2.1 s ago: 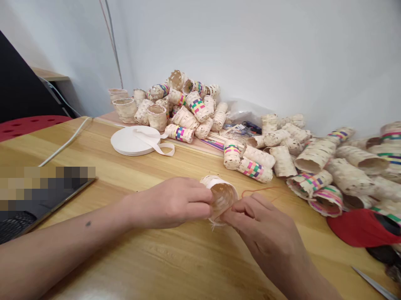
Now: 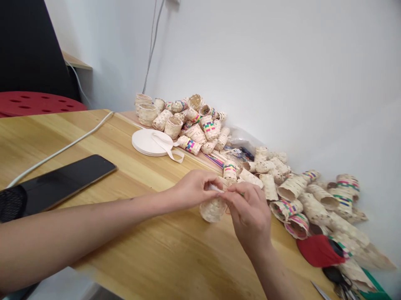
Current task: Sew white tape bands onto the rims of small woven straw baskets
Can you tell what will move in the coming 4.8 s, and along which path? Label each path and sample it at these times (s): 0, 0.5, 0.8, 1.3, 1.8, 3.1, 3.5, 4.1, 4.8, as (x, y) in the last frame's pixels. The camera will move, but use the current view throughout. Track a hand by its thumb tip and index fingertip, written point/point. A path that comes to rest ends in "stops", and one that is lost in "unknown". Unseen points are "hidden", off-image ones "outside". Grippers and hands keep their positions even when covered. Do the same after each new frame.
small woven straw basket with white tape rim: (214, 204) (204, 162) (206, 165) (222, 175) (219, 186) (203, 166) (211, 168) (217, 176) (215, 178)
needle with red thread: (223, 197) (229, 205) (232, 209) (236, 216) (265, 216) hidden (243, 207) (245, 195) (262, 200)
left hand: (222, 194)/(223, 192) (206, 168)/(204, 171) (209, 172)/(207, 175) (219, 186)/(217, 188) (219, 194)/(217, 197) (206, 169)/(204, 172) (212, 175)/(211, 179) (215, 184)/(214, 188) (214, 185)/(210, 190)

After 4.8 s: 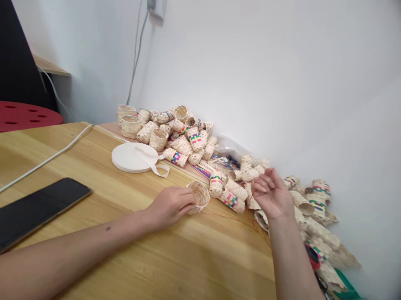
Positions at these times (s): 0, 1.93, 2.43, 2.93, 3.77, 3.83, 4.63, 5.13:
small woven straw basket with white tape rim: (197, 197) (194, 202) (193, 209) (195, 205) (197, 206) (197, 206) (203, 193) (197, 192)
needle with red thread: (241, 218) (236, 242) (250, 234) (249, 233) (250, 233) (250, 233) (246, 233) (246, 233)
left hand: (196, 205)/(193, 209) (198, 207)/(200, 208) (198, 209)/(204, 199) (197, 202)/(200, 197) (199, 206)/(202, 205) (199, 206)/(202, 206) (201, 213)/(204, 211) (197, 206)/(198, 207)
right hand: (270, 166)/(267, 174) (247, 244)/(246, 221) (209, 213)/(203, 215) (215, 212)/(211, 209) (210, 213)/(204, 209) (211, 213)/(204, 208) (209, 215)/(205, 221) (204, 212)/(202, 209)

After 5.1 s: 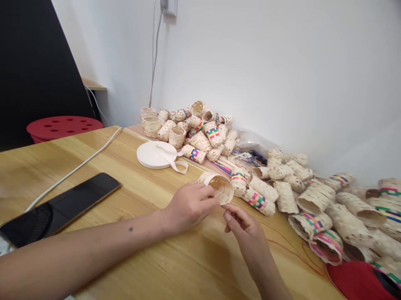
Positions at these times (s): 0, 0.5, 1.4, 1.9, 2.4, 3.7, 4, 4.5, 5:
small woven straw basket with white tape rim: (217, 188) (219, 196) (220, 206) (230, 237) (222, 237) (213, 225) (211, 221) (210, 226) (209, 235)
needle with red thread: (279, 242) (279, 249) (285, 253) (262, 258) hidden (231, 226) (223, 228) (221, 228) (215, 242)
left hand: (216, 204)/(218, 205) (218, 209)/(217, 212) (224, 223)/(215, 225) (229, 248)/(231, 250) (224, 245)/(221, 248) (215, 222)/(210, 225) (214, 217)/(211, 219) (214, 219)/(208, 220) (217, 227)/(218, 230)
right hand: (226, 211)/(223, 208) (226, 212)/(229, 211) (225, 219)/(226, 228) (282, 200)/(275, 204) unknown

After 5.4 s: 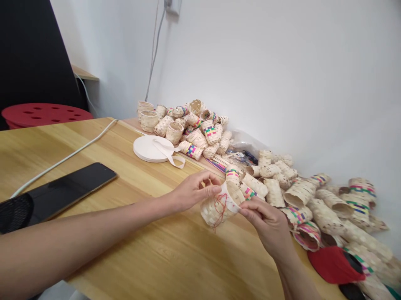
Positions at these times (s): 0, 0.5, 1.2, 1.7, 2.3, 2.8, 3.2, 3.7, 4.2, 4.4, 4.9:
small woven straw basket with white tape rim: (222, 205) (243, 192) (227, 212) (220, 225) (212, 231) (210, 234) (213, 233) (214, 211) (216, 213) (221, 204) (227, 191)
needle with red thread: (219, 210) (233, 207) (226, 220) (221, 233) (226, 233) (217, 236) (256, 221) (253, 223) hidden hidden hidden
left hand: (223, 190)/(222, 186) (214, 183)/(210, 190) (216, 187)/(226, 180) (223, 221)/(223, 230) (222, 219)/(217, 226) (223, 221)/(218, 227) (221, 218)/(221, 225) (220, 204)/(227, 211) (219, 210)/(224, 199) (220, 208)/(218, 208) (220, 206)/(214, 207)
right hand: (239, 207)/(237, 213) (256, 198)/(253, 201) (249, 213)/(246, 220) (241, 223)/(236, 224) (279, 205)/(278, 207) (228, 221)/(229, 231) (268, 202)/(271, 211) (251, 202)/(247, 193) (228, 218)/(227, 226) (235, 211)/(230, 201) (248, 213)/(239, 212)

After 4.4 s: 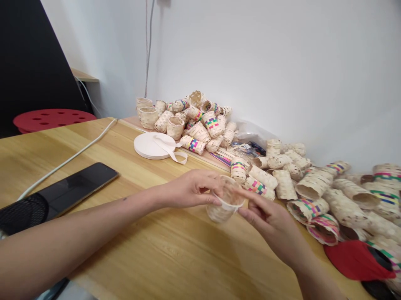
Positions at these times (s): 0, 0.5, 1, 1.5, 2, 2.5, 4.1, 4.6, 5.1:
small woven straw basket with white tape rim: (224, 200) (231, 185) (230, 188) (230, 190) (232, 204) (220, 231) (220, 203) (202, 166) (209, 171)
needle with red thread: hidden hidden hidden hidden hidden hidden (236, 208) (230, 200) (226, 194)
left hand: (224, 205)/(221, 205) (224, 202)/(218, 203) (225, 204)/(219, 207) (224, 205)/(218, 209) (226, 215)/(224, 219) (228, 234)/(227, 235) (225, 195)/(224, 198) (207, 168)/(206, 172) (211, 172)/(210, 176)
right hand: (241, 207)/(234, 197) (255, 209)/(244, 208) (246, 206)/(236, 207) (244, 207)/(234, 210) (244, 211)/(235, 218) (236, 227)/(236, 240) (243, 222)/(234, 230) unknown

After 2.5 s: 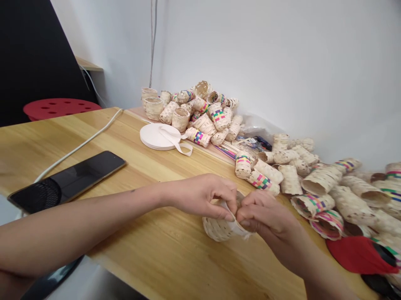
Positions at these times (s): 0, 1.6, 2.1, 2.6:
small woven straw basket with white tape rim: (226, 219) (226, 193) (208, 157) (216, 162)
needle with red thread: hidden (244, 198) (237, 190) (232, 185)
left hand: (234, 222)/(233, 223) (231, 186)/(230, 189) (213, 159)/(212, 163) (218, 163)/(216, 167)
right hand: (242, 216)/(242, 228) (250, 211)/(241, 218) unknown

